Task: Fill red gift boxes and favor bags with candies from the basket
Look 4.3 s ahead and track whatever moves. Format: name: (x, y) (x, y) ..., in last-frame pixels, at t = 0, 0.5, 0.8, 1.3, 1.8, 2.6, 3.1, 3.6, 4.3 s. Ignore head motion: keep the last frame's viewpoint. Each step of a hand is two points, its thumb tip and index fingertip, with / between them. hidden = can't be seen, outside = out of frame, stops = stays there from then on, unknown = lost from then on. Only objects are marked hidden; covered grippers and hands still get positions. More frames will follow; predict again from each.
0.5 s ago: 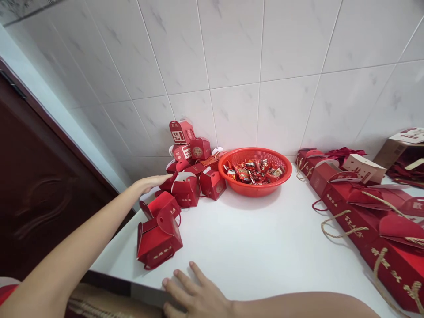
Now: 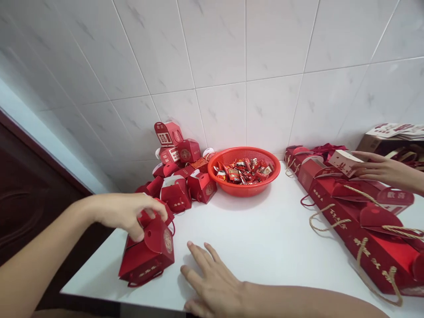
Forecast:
red gift box with cord handles: (162, 236) (205, 237) (239, 214) (246, 214) (246, 219) (251, 222) (253, 218) (253, 218) (253, 213)
right hand: (183, 312)/(181, 269) (227, 237)/(228, 213) (243, 223)/(241, 200) (255, 205)/(247, 219) (243, 229)/(244, 195) (250, 238)/(250, 203) (266, 201)/(265, 189) (263, 222)/(257, 203) (262, 218)/(262, 193)

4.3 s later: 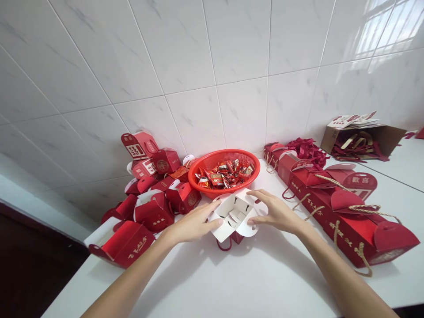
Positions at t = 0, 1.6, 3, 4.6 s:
left hand: (225, 221)/(226, 197) (227, 192)/(226, 186) (220, 191)/(223, 188) (218, 189)/(223, 189)
right hand: (247, 222)/(244, 196) (257, 193)/(256, 200) unknown

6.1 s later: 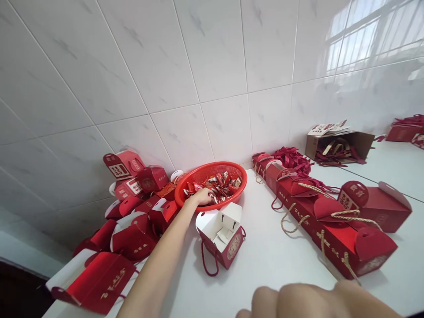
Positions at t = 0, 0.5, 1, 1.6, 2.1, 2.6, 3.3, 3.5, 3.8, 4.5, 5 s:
left hand: (211, 203)/(215, 203) (211, 199)/(216, 198) (212, 184)/(213, 181) (217, 172)/(219, 169) (216, 174)/(217, 174) unknown

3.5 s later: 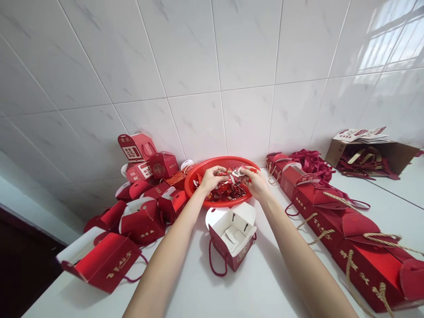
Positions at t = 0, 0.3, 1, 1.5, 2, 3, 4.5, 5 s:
bunch of red wrapped candies: (239, 175) (234, 176) (234, 176) (233, 175) (230, 174) (231, 171) (243, 175) (246, 174)
left hand: (228, 178)/(226, 171) (226, 172)/(223, 164) (228, 175)/(223, 164) (228, 175)/(222, 166) (229, 176)/(225, 169) (231, 173)/(229, 165) (227, 191)/(226, 193) (225, 205)/(226, 206)
right hand: (238, 168)/(243, 170) (232, 173)/(237, 173) (232, 174)/(239, 176) (231, 175)/(236, 176) (230, 171)/(233, 174) (227, 172)/(228, 172) (238, 169)/(243, 169) (238, 167)/(242, 167)

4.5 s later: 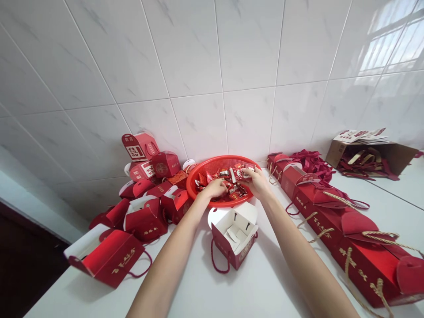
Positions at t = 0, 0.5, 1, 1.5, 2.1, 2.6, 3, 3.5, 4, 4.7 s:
bunch of red wrapped candies: (245, 175) (248, 173) (252, 170) (255, 166) (263, 165) (261, 167) (251, 178) (237, 213) (239, 244) (239, 244)
small wrapped candy: hidden hidden hidden hidden hidden hidden (225, 180) (219, 186) (218, 187) (224, 188)
left hand: (229, 190)/(229, 192) (227, 204)/(228, 204) (228, 204)/(233, 207) (233, 203)/(233, 206) (238, 178)/(229, 187) (230, 172)/(229, 179) (226, 174)/(227, 180) (218, 184)/(218, 193) (220, 187)/(220, 196) (224, 187)/(227, 193)
right hand: (240, 169)/(245, 169) (241, 167)/(245, 166) (245, 169)/(246, 166) (248, 168)/(249, 165) (255, 164)/(258, 163) (252, 168)/(257, 166) (244, 183)/(242, 178) (234, 220)/(233, 218) (226, 216)/(235, 222) (225, 192)/(239, 197)

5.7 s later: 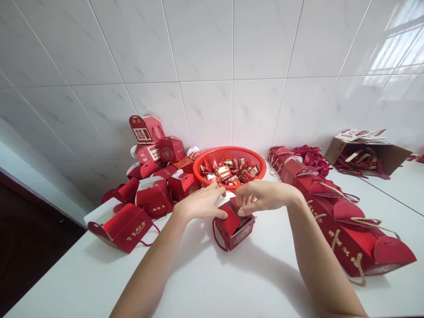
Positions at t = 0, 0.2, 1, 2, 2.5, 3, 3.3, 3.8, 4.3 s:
red gift box with cord handles: (234, 225) (233, 226) (234, 225) (343, 188) (348, 190) (339, 190) (339, 190) hidden hidden
red gift box with cord handles: (154, 197) (154, 197) (154, 197) (154, 197) (154, 197) (154, 197) (157, 203) (201, 224) (222, 224)
left hand: (228, 216)/(223, 202) (227, 219)/(226, 195) (235, 225)/(228, 218) (241, 208)/(246, 189) (221, 196)/(224, 184) (164, 178)/(161, 174) (161, 195)/(162, 188) (202, 210)/(206, 213) unknown
right hand: (238, 214)/(244, 211) (237, 229)/(242, 220) (233, 226)/(236, 199) (338, 195)/(348, 163) (332, 181)/(342, 179) (314, 138)/(321, 134) (237, 172)/(235, 155) (216, 199)/(207, 194) (233, 223)/(241, 221)

